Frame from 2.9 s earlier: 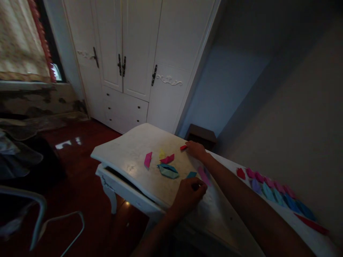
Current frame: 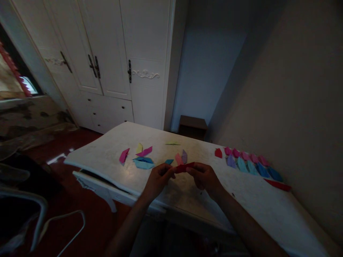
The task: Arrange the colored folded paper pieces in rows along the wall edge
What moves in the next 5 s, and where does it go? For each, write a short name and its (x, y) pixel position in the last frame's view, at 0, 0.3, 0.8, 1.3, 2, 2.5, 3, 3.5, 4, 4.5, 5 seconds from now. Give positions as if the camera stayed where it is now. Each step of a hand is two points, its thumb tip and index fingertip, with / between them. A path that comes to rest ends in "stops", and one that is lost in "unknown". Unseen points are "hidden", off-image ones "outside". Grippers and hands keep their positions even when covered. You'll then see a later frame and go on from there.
red folded paper boat: (183, 168) (207, 168) (242, 181) (255, 180) (253, 179) stops
left hand: (176, 167)/(174, 174) (185, 174)/(184, 175) (224, 189)/(224, 191) (222, 196)/(223, 194) (225, 198)/(226, 197) (224, 199)/(226, 198) (224, 200)/(225, 200) (224, 200)/(225, 200) (224, 202)/(225, 203) (198, 195)/(199, 198) (127, 159)/(125, 158)
right hand: (187, 168)/(184, 169) (213, 169)/(211, 170) (250, 181)/(250, 183) (265, 181)/(268, 178) (250, 184)/(251, 177) (249, 181)/(252, 175) (248, 181)/(250, 174) (252, 183)/(254, 177) (251, 186)/(253, 190) (236, 187)/(237, 191) (189, 186)/(189, 190)

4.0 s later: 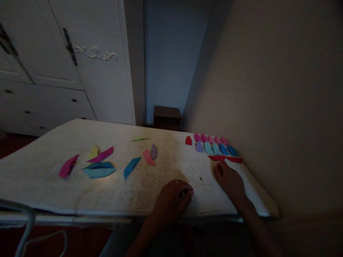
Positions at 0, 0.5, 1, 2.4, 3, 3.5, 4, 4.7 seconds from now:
magenta folded paper boat: (68, 166) (68, 166) (68, 167) (83, 164) (156, 171) (196, 161) (201, 157) (202, 156)
left hand: (191, 192)/(192, 192) (163, 195)/(166, 196) (66, 174)/(66, 172) (66, 175)/(67, 170) (145, 176)/(145, 175) (189, 159)/(192, 161) (194, 153)/(195, 155) (200, 158)/(195, 155)
right hand: (215, 167)/(216, 170) (203, 173)/(204, 176) (156, 185)/(158, 189) (153, 189)/(157, 191) (160, 188)/(159, 191) (201, 181)/(199, 185) (204, 182)/(201, 187) (202, 183)/(199, 187)

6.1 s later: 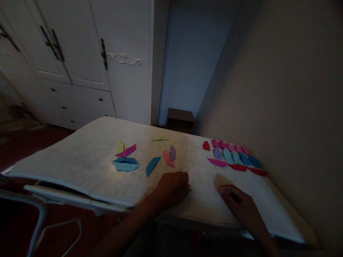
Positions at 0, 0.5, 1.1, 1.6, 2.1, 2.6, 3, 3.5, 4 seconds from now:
magenta folded paper boat: (127, 151) (127, 151) (127, 151) (127, 151) (127, 151) (127, 151) (125, 154) (126, 151) (138, 148)
right hand: (220, 189)/(218, 190) (220, 190)/(219, 191) (219, 190)/(219, 191) (217, 189)/(216, 190) (183, 171)/(182, 175) (140, 154)/(138, 152) (134, 153)/(131, 152) (136, 153)/(131, 149) (149, 148)/(144, 144)

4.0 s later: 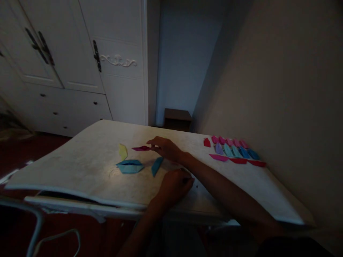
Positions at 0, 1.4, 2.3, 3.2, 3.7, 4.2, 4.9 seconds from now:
magenta folded paper boat: (219, 158) (219, 158) (219, 158) (226, 158) (221, 155) (225, 157) (225, 157)
magenta folded paper boat: (141, 148) (202, 154) (197, 153) (202, 153) (202, 153) (202, 153) (198, 152)
right hand: (152, 149)/(147, 145) (208, 166)/(205, 156) (199, 165)/(198, 152) (209, 164)/(211, 153) (216, 164)/(217, 156) (221, 169)/(219, 160) (196, 163)/(197, 152)

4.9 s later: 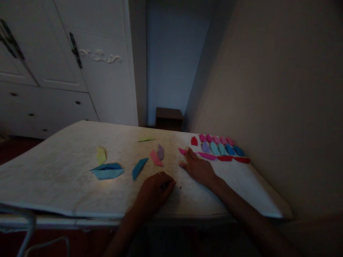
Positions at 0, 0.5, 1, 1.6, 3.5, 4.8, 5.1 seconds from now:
left hand: (173, 182)/(174, 187) (173, 182)/(173, 187) (173, 182)/(173, 187) (173, 182)/(173, 186) (105, 175)/(102, 170) (104, 168)/(104, 159) (119, 166)/(119, 159)
right hand: (181, 163)/(183, 152) (184, 160)/(185, 150) (192, 162)/(196, 151) (202, 164)/(205, 155) (200, 176)/(206, 182) stops

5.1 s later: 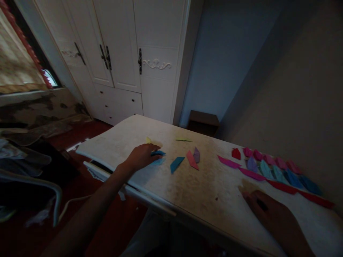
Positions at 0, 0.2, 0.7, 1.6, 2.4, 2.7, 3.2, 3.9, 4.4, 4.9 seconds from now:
blue folded paper boat: (159, 153) (160, 151) (174, 143) (342, 203) (336, 212) (337, 212) (335, 209) (320, 208) stops
left hand: (161, 156)/(161, 150) (161, 152)/(161, 147) (175, 136)/(174, 132) (323, 195)/(313, 191) (334, 216)/(329, 209) (333, 216)/(321, 215) (327, 213)/(323, 208) (272, 193)/(273, 191) (195, 198)/(198, 199) (194, 202)/(195, 203)

